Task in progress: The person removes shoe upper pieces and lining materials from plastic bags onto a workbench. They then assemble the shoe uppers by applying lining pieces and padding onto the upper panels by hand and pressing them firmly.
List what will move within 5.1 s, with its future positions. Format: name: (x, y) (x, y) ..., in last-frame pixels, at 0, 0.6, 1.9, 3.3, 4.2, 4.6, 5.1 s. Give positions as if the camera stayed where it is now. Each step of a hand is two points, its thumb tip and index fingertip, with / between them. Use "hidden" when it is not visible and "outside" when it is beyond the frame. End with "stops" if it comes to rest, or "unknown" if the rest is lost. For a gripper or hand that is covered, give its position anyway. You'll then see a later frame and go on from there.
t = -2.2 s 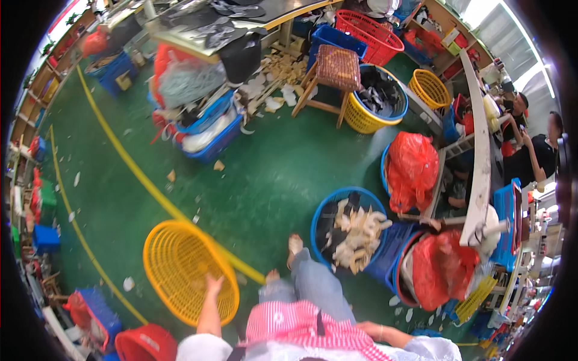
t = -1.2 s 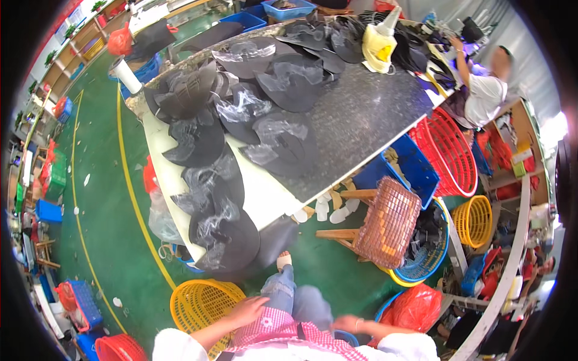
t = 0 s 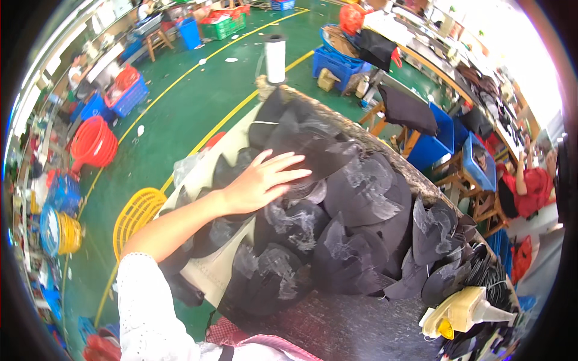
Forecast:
clear bag of white strips: (188, 168) (188, 168) (200, 177) (201, 177) (201, 177) (201, 177) (210, 187)
full knotted red plastic bag: (215, 140) (215, 140) (259, 145) (243, 131) stops
open red plastic bag: hidden hidden (219, 141) (243, 158) (231, 158) (230, 156) (237, 161)
left hand: (285, 191)/(305, 173) (132, 280)/(136, 273) (211, 158)/(214, 152) (232, 167)/(232, 164) (206, 160)/(206, 157) (206, 159)/(207, 155) (234, 173)/(237, 165)
right hand: (331, 311)/(326, 302) (291, 346)/(279, 339) (264, 166)/(267, 168) (251, 186)/(252, 185) (245, 179)/(246, 180) (241, 171)/(244, 173) unknown

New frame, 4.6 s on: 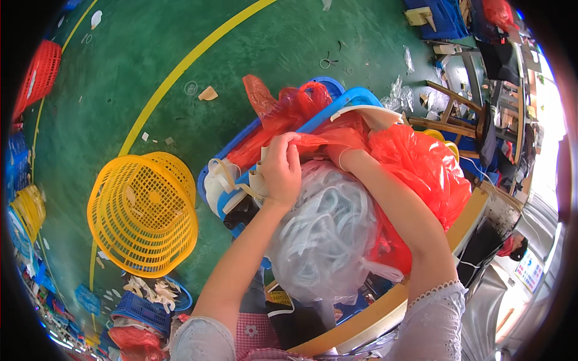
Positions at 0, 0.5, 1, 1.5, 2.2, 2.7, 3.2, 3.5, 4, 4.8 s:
clear bag of white strips: (321, 233) (324, 235) (328, 239) (328, 246) (324, 249) (314, 253) stops
open red plastic bag: (332, 138) (331, 137) (330, 137) (332, 141) (337, 141) (349, 140) (356, 138) (361, 145) stops
stack of tan lining pieces: hidden hidden hidden (353, 164) (328, 161) (334, 166) (342, 172) (344, 214) (447, 357) (413, 318)
left hand: (292, 145)/(296, 138) (338, 177)/(342, 159) (342, 184)/(336, 163) (338, 202)/(331, 186) (328, 199)/(327, 180) (317, 179)/(326, 159) (315, 136)/(319, 130) (294, 116)/(318, 113) outside (257, 360)/(263, 344)

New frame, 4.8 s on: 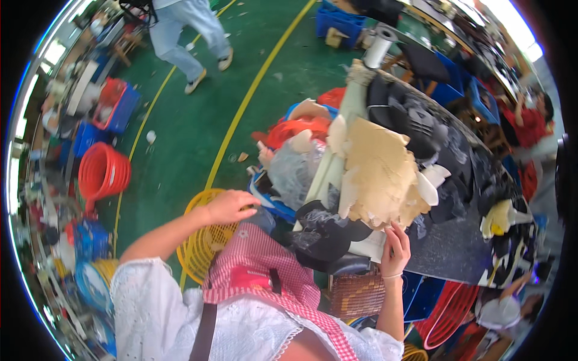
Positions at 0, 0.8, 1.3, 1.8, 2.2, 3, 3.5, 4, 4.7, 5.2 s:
full knotted red plastic bag: (332, 97) (332, 97) (335, 111) (296, 42) (285, 125) (264, 259) (337, 322) (359, 356) stops
wooden stool with woven seat: (355, 294) (355, 294) (355, 294) (355, 294) (355, 294) (355, 294) (355, 294) (355, 294) (382, 292) hidden
left hand: (254, 212)/(259, 204) (232, 151)/(235, 151) (210, 149)/(211, 150) (262, 47)/(266, 43) (236, 114)/(247, 114) (221, 238)/(239, 236) (323, 325)/(343, 318) (290, 322)/(290, 315) (377, 281)/(391, 274) (429, 217)/(435, 214)
right hand: (392, 236)/(391, 227) (314, 90)/(320, 85) (341, 111)/(348, 109) (275, 68)/(279, 59) (243, 175)/(249, 163) (240, 284)/(262, 274) (335, 354)/(342, 353) (335, 338)/(341, 333) (385, 273)/(385, 264) (402, 275)/(404, 269)

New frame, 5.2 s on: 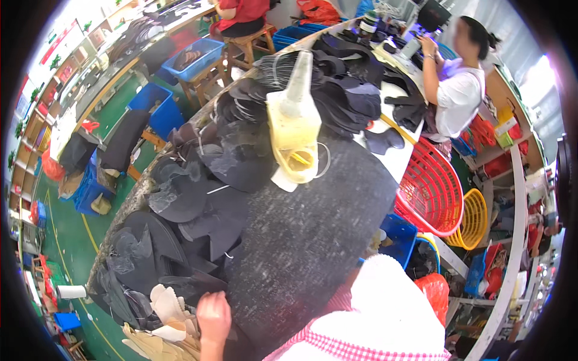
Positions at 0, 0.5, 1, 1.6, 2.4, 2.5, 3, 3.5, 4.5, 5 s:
stack of tan lining pieces: (167, 336) (167, 336) (167, 336) (178, 340) (170, 347) stops
white serrated lining piece: hidden hidden hidden hidden (110, 337) outside (243, 343) (256, 332) (279, 308) (274, 297)
left hand: (221, 302)/(218, 294) (331, 356)/(329, 344) outside (133, 338)/(132, 337) (149, 341)/(136, 335) (151, 360)/(138, 346) (236, 355)/(217, 358) (349, 331)/(330, 332) (270, 319)/(254, 315) (266, 311)/(255, 301)
right hand: (334, 266)/(330, 259) (368, 293)/(361, 293) (317, 338)/(299, 343) (181, 335)/(170, 337) (103, 323)/(99, 319) (143, 350)/(130, 346) (263, 297)/(274, 292) (333, 325)/(334, 319) (284, 281)/(283, 280) (281, 270)/(278, 261)

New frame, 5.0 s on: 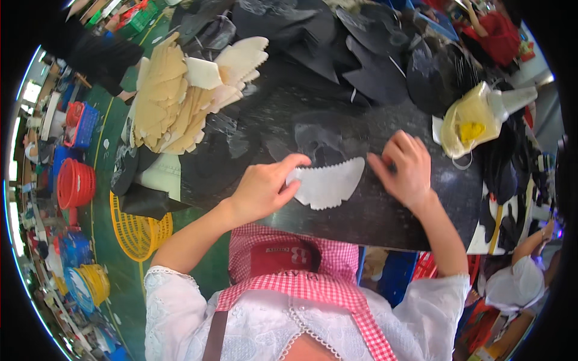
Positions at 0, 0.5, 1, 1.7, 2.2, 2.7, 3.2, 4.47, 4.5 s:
white serrated lining piece: (327, 182) (322, 211) (328, 222) stops
black shoe upper piece: (201, 23) (201, 23) outside (205, 13) stops
bundle of shiny gray pieces: (207, 42) (207, 42) (207, 42) (224, 5) (369, 213) (420, 184) (441, 95) (422, 117) (422, 117)
left hand: (295, 184)/(305, 164) (279, 197)/(278, 178) (147, 8)/(152, 8) (220, 31)/outside (326, 266)/(371, 186) (384, 203)/(440, 155) (393, 99)/(447, 81) (399, 165)/(422, 145) (395, 168)/(418, 149)
right hand: (363, 175)/(374, 166) (327, 264)/(320, 225) (254, 48)/(252, 44) outside (413, 159)/(417, 175) (482, 181)/(486, 195) (480, 223)/(482, 222) (406, 189)/(405, 181) (405, 192)/(405, 184)

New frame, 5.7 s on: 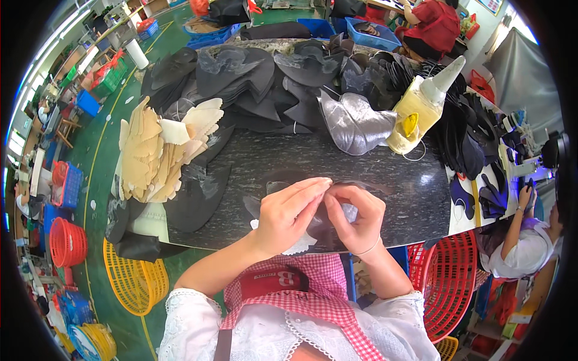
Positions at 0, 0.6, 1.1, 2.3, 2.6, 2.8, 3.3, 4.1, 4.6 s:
dark brown fabric panel: (325, 212) (336, 206) (329, 209) (270, 193) (250, 183) (268, 206) (301, 248) (297, 244) (294, 218)
left hand: (317, 195)/(326, 183) (326, 186)/(326, 145) (336, 189)/(345, 165) (239, 162)/(257, 161) (220, 157)/(240, 150) (249, 172)/(272, 164) (292, 247)/(305, 221) (269, 262)/(276, 232) (264, 219)/(272, 199)
right hand: (329, 199)/(330, 194) (338, 194)/(343, 198) (335, 200)/(347, 209) (289, 268)/(287, 250) (276, 286)/(282, 276) (275, 260)/(279, 245) (313, 245)/(287, 230) (333, 234)/(327, 225) (325, 202)/(323, 177)

